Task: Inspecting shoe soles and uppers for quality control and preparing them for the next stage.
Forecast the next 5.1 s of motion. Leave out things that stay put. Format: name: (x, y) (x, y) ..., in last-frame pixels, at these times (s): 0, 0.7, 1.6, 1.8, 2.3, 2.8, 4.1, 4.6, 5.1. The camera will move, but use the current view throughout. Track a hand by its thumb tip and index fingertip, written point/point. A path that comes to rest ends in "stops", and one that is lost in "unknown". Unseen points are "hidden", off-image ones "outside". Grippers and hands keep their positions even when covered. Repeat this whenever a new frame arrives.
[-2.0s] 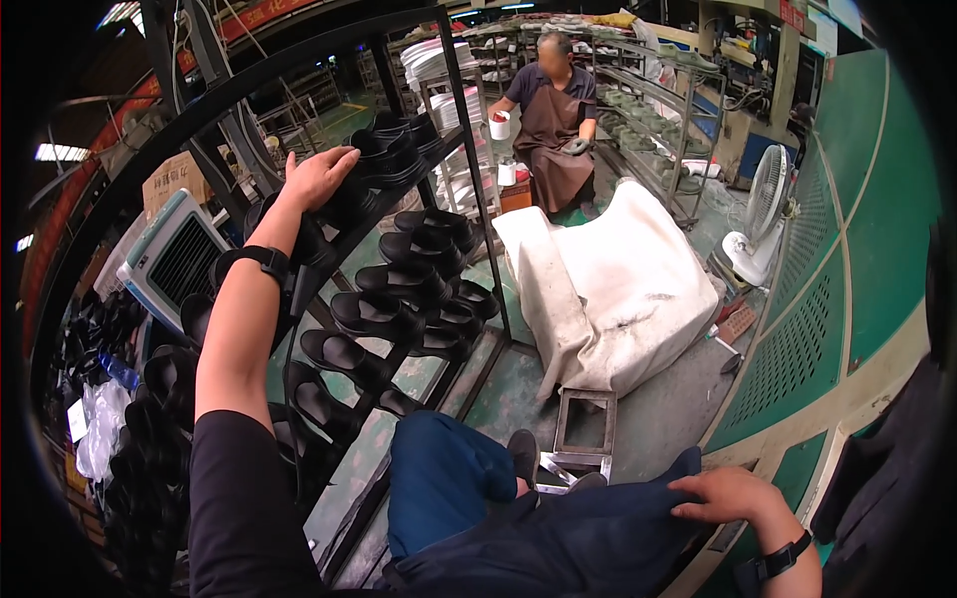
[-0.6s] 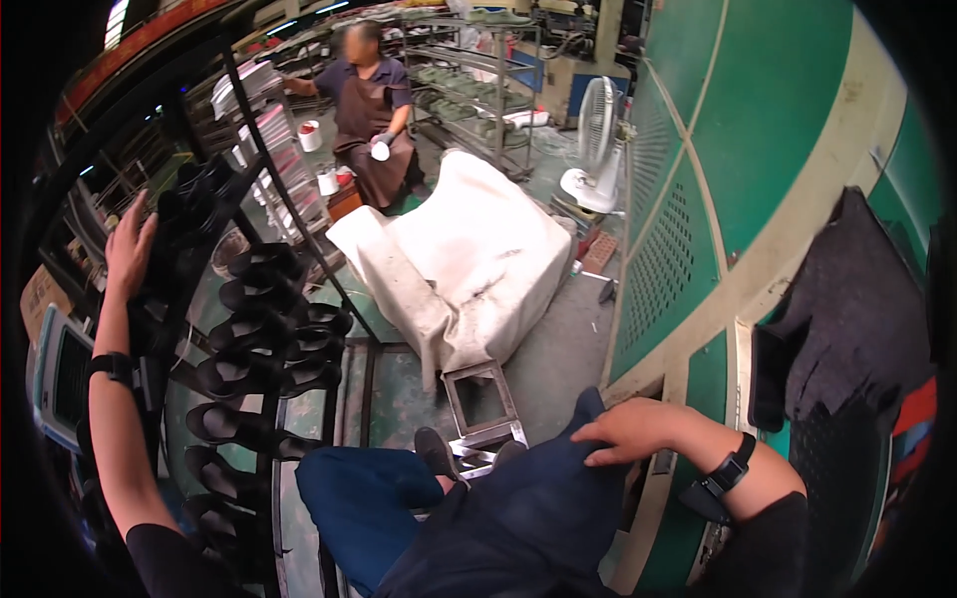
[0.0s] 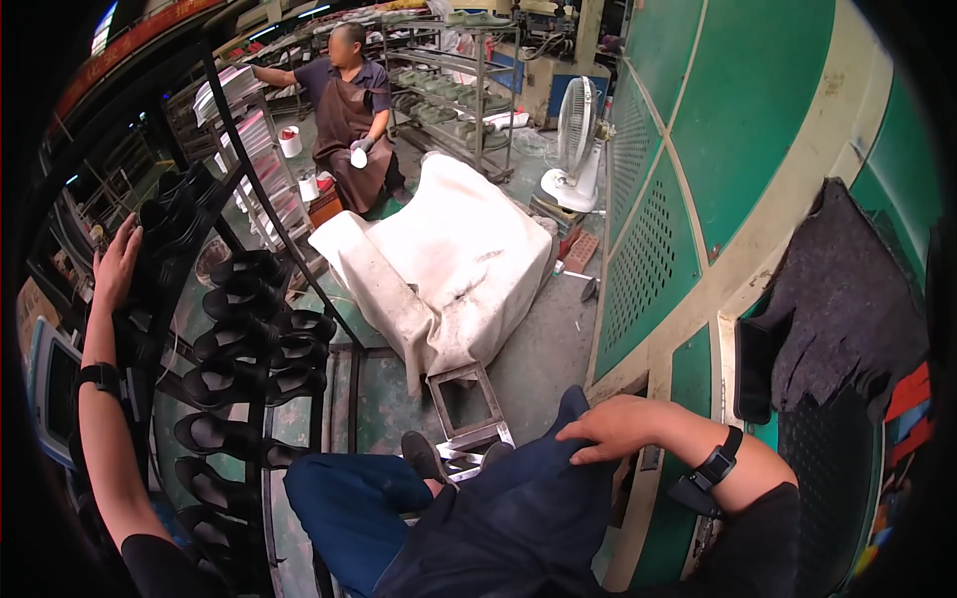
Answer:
left hand: (138, 233)/(131, 215) (145, 234)/(141, 219) (146, 228)/(144, 222) (153, 237)/(148, 237) (151, 229)/(147, 228) (146, 223)/(142, 215) (155, 232)/(151, 242) (152, 230)/(150, 235) (151, 235)/(147, 233)

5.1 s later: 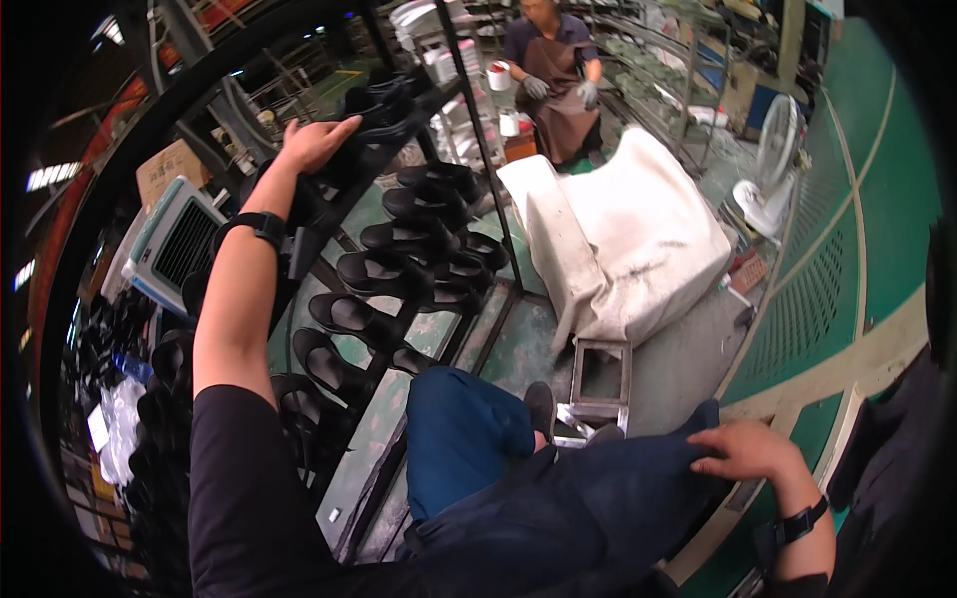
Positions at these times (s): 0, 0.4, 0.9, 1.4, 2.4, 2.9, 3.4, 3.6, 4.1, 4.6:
left hand: (353, 118)/(344, 117) (324, 121)/(336, 106) unknown

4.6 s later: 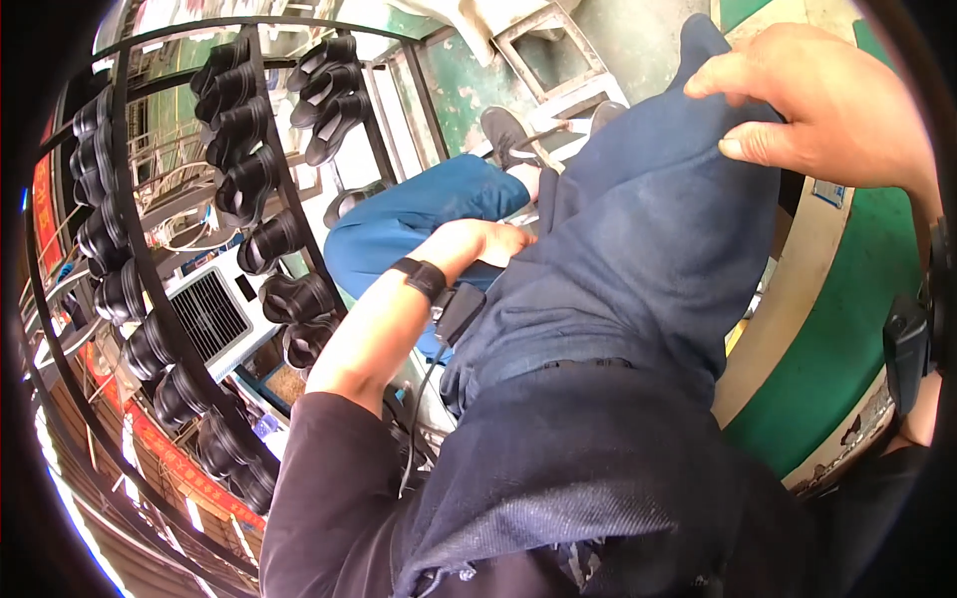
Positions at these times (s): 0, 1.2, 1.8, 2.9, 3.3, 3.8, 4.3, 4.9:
left hand: (515, 260)/(522, 241) (413, 110)/(407, 84) (369, 126)/(371, 91) (488, 175)/(485, 164) (455, 118)/(449, 96) (417, 140)/(418, 114) (347, 187)/(368, 170) (400, 150)/(433, 131)

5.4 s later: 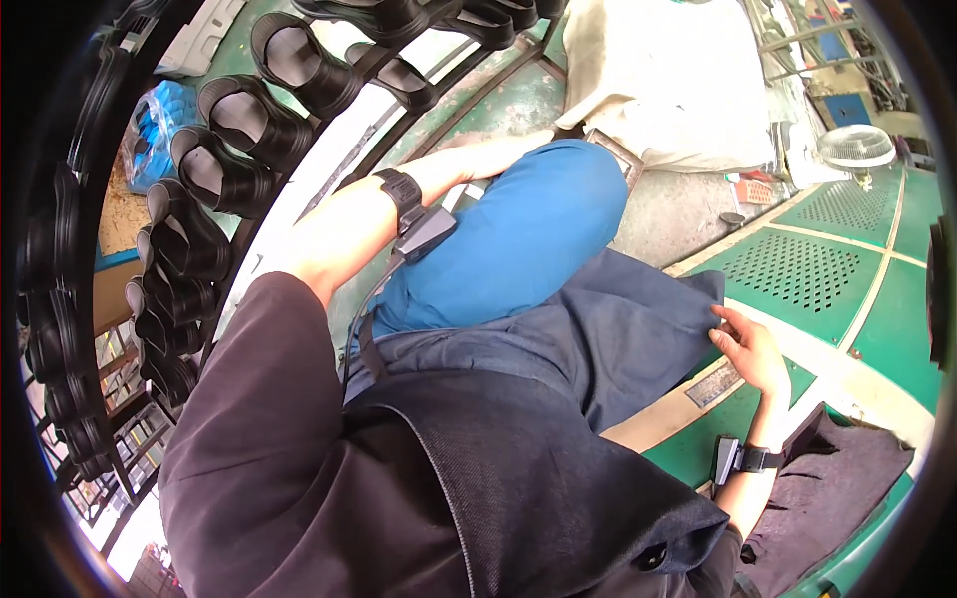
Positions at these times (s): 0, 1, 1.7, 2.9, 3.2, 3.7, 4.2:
left hand: (549, 135)/(554, 146) (523, 103)/(540, 94) (583, 184)/(613, 149) (598, 113)/(568, 121) (602, 115)/(571, 135) (585, 137)/(568, 150) (561, 124)/(521, 136)

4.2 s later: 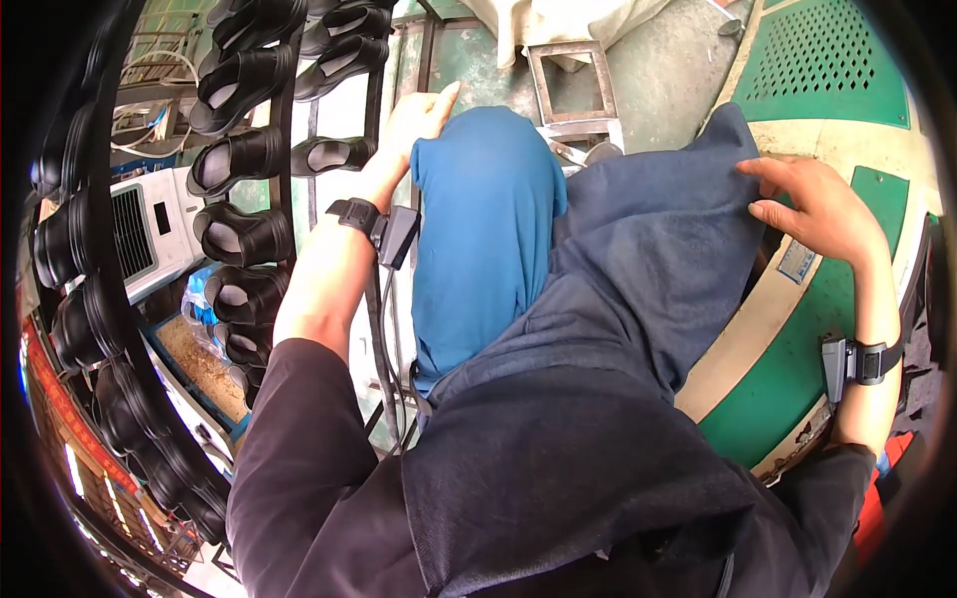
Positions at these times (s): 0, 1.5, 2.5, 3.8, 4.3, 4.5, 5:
black slip-on shoe: hidden hidden (862, 418) (564, 230) (536, 237) (531, 243) (529, 255)
left hand: (462, 91)/(444, 127) (305, 31)/(310, 55) (432, 98)/(433, 93) (531, 210)/(566, 218) (560, 87)/(579, 104) (554, 103)/(570, 125) (544, 120)/(570, 131)

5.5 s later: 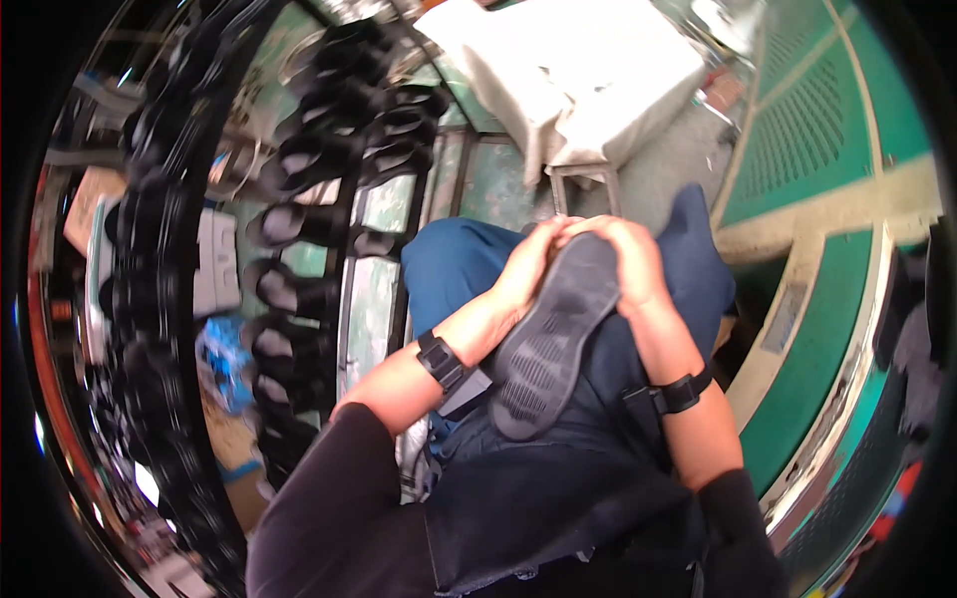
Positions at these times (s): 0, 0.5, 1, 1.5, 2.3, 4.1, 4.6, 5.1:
black slip-on shoe: (556, 336) (581, 332) (433, 182) (474, 144) (378, 195) hidden hidden hidden
olive green shoe last: hidden hidden (591, 203) (508, 34) (508, 34) hidden hidden hidden
left hand: (556, 224)/(580, 234) (507, 308)/(589, 321) (345, 341)/(487, 196) (460, 206)/(425, 123) (424, 191)/(404, 169) (475, 198)/(478, 196) (510, 202)/(505, 196) (582, 229)/(596, 212)
right hand: (603, 222)/(578, 230) (635, 175)/(592, 178) (668, 253)/(601, 241) (535, 105)/(487, 123) (577, 139)/(559, 150) unknown

